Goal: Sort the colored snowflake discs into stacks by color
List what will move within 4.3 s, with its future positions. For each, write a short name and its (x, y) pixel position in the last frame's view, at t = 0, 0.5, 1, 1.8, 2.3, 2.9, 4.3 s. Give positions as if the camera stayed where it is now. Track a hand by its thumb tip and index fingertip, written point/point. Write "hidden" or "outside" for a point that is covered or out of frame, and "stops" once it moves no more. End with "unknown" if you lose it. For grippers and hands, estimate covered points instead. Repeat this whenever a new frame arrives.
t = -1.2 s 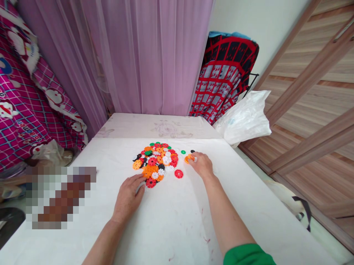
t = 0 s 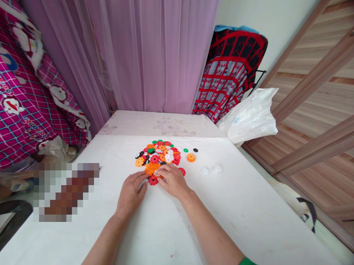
orange snowflake disc: (155, 167) (155, 167) (157, 171) (191, 155) (191, 157) (191, 157) hidden
orange snowflake disc: (161, 175) (161, 175) (161, 175) (161, 175) (161, 175) (162, 174) (191, 154)
white snowflake disc: (157, 173) hidden hidden (169, 172) stops
right hand: (159, 177)/(155, 176) (164, 173)/(163, 172) (157, 175)/(159, 171) (193, 156)/(195, 153) (193, 160)/(191, 159) (163, 179)/(161, 173) (192, 156)/(192, 153)

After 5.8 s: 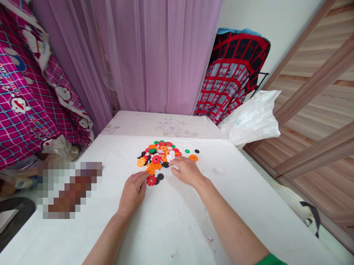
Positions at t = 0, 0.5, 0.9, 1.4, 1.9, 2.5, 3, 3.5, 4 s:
red snowflake disc: (152, 180) (151, 179) (154, 175) (184, 171) (182, 172) stops
right hand: (174, 168)/(170, 167) (150, 181)/(154, 176) (157, 177)/(155, 174) (188, 168)/(186, 169) (187, 170)/(185, 169) (181, 174)/(178, 170) (182, 175)/(178, 170) (185, 170)/(182, 165) (181, 173)/(176, 171)

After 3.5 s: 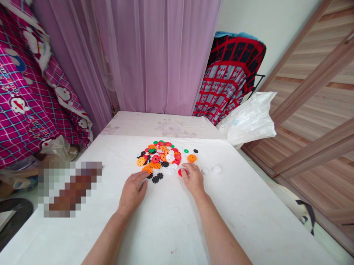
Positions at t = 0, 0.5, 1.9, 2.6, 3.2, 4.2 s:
black snowflake disc: (160, 175) (160, 175) (167, 176) (166, 178) (203, 146) (196, 151)
right hand: (184, 170)/(181, 165) (180, 172)/(175, 171) (169, 173)/(166, 172) (166, 180)/(164, 175) (202, 146)/(203, 142) (199, 149)/(197, 147)

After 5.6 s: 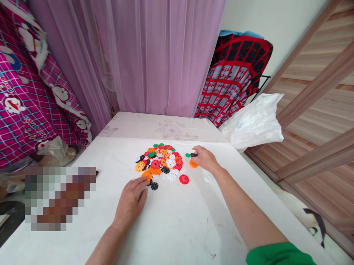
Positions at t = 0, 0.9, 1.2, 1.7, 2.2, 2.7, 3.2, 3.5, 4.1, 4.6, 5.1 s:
black snowflake disc: (165, 170) (165, 170) (165, 170) (165, 170) (165, 170) (165, 170) (165, 170) (166, 170) (203, 152) (198, 154) (197, 156)
right hand: (193, 158)/(192, 150) (200, 157)/(199, 150) (204, 153)/(201, 151) (206, 157)/(202, 159) (202, 156)/(198, 155) (169, 173)/(167, 167) (168, 173)/(165, 168) (170, 173)/(166, 164) (202, 154)/(202, 149) (199, 156)/(198, 151) (177, 173)/(174, 173)

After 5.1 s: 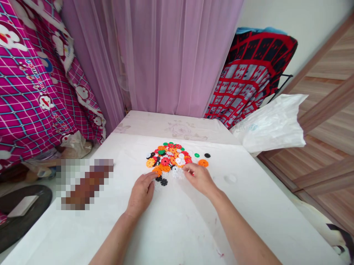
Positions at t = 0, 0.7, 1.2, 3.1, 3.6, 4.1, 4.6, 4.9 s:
black snowflake disc: (164, 182) (167, 182) (179, 174) (206, 155) stops
right hand: (186, 172)/(183, 171) (167, 185)/(167, 176) (183, 172)/(180, 172) (213, 153)/(209, 153) (206, 154)/(207, 149) (206, 156)/(205, 152) (164, 181)/(161, 182) (158, 181)/(159, 179)

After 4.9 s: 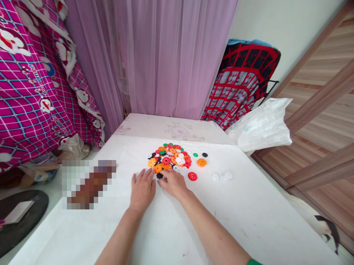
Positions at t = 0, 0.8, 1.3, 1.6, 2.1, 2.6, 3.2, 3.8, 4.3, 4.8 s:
black snowflake disc: (160, 176) (200, 154) (205, 153) stops
white snowflake disc: (161, 185) (161, 185) (161, 185) (161, 185) (161, 185) (164, 184) (187, 182) (192, 182) (213, 176) (216, 174)
left hand: (152, 180)/(156, 171) (152, 180)/(155, 172) (151, 180)/(153, 172) (151, 180)/(153, 173) (152, 179)/(155, 174) (162, 186)/(162, 183) (185, 178)/(183, 179) (191, 178)/(186, 174) (176, 174)/(174, 169) (168, 175)/(167, 170)
right hand: (160, 180)/(160, 178) (203, 155)/(201, 157) (208, 156)/(211, 155) (210, 155)/(211, 155) (190, 177)/(188, 179) (183, 186)/(179, 187) (188, 185)/(187, 178) (190, 190)/(188, 179) (209, 178)/(210, 175) (214, 177)/(215, 176)

